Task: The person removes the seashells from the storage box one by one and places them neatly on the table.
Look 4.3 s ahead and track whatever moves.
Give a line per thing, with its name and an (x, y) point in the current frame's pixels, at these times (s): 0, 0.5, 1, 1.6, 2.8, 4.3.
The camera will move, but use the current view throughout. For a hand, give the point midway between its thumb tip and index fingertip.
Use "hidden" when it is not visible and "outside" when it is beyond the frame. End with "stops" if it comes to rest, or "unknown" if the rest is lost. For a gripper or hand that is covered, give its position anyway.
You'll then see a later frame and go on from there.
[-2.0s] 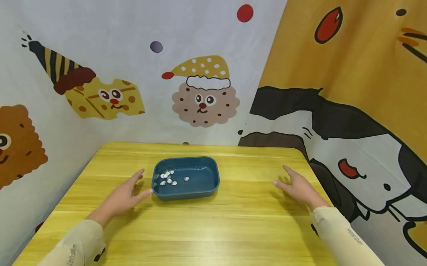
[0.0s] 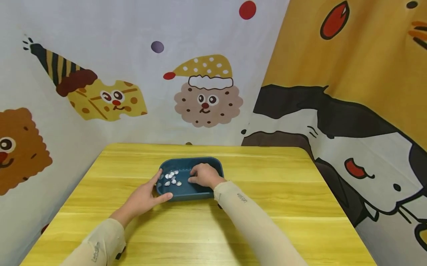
small purple-white seashell: (191, 180) (191, 180) (191, 180) (208, 163) (238, 181) (238, 181)
right hand: (189, 179) (189, 180) (191, 181) (208, 164) (240, 182) (241, 183)

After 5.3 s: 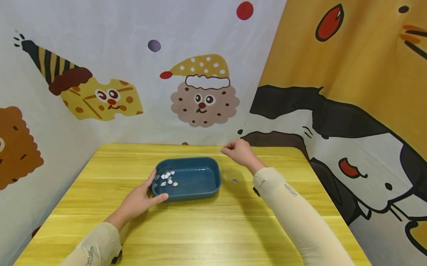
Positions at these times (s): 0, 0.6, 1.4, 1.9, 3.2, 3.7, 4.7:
small white seashell: (175, 184) (175, 184) (175, 184) (175, 183) (241, 173) (241, 182) (239, 182)
right hand: (224, 153) (185, 172) (175, 186) (177, 185) (244, 175) (244, 183) (242, 184)

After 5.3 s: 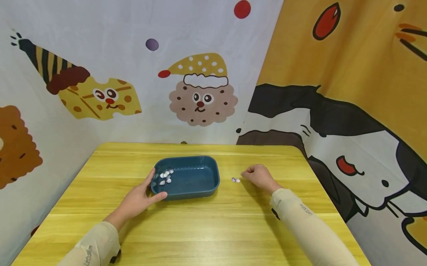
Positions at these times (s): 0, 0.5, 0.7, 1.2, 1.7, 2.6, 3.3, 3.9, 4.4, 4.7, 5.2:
small round white seashell: (169, 180) (169, 180) (169, 180) (168, 181) (168, 181) (169, 180) (177, 185) (203, 165) (247, 169) (245, 176) (244, 181)
right hand: (246, 177) (225, 157) (200, 160) (166, 182) (167, 181) (168, 180) (177, 185) (204, 166) (249, 169) (248, 176) (245, 181)

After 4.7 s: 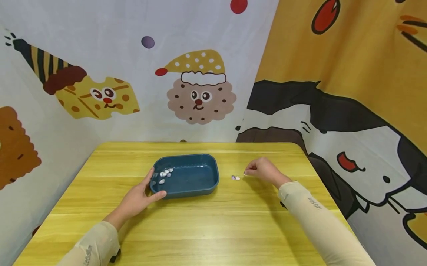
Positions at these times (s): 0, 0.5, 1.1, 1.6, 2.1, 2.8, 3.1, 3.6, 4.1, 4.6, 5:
right hand: (247, 174) (244, 179) (243, 180) (243, 180) (244, 179) (244, 175) (242, 170) (204, 164) (166, 182) (163, 181) (162, 184)

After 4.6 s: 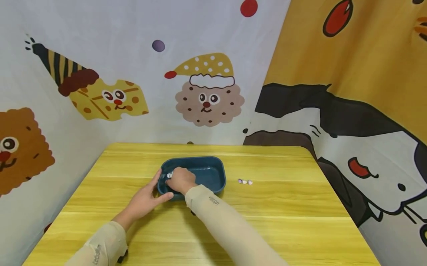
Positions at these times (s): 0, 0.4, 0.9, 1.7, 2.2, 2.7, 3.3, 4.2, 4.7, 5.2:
small oval white seashell: (168, 184) (168, 185) (180, 186) (196, 183) (196, 183) (196, 182) (211, 162) (259, 176) (256, 182) (255, 182)
right hand: (170, 182) (169, 186) (181, 186) (195, 183) (197, 186) (194, 182) (212, 162) (261, 176) (258, 181) (258, 182)

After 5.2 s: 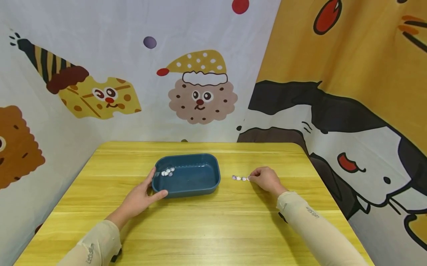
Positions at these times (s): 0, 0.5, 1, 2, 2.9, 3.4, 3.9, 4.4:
small pale seashell: hidden hidden (166, 174) (166, 174) (167, 175) (168, 175) (177, 180) (183, 179)
right hand: (251, 178) (251, 178) (252, 176) (183, 161) (166, 177) (164, 181) (177, 184) (181, 179)

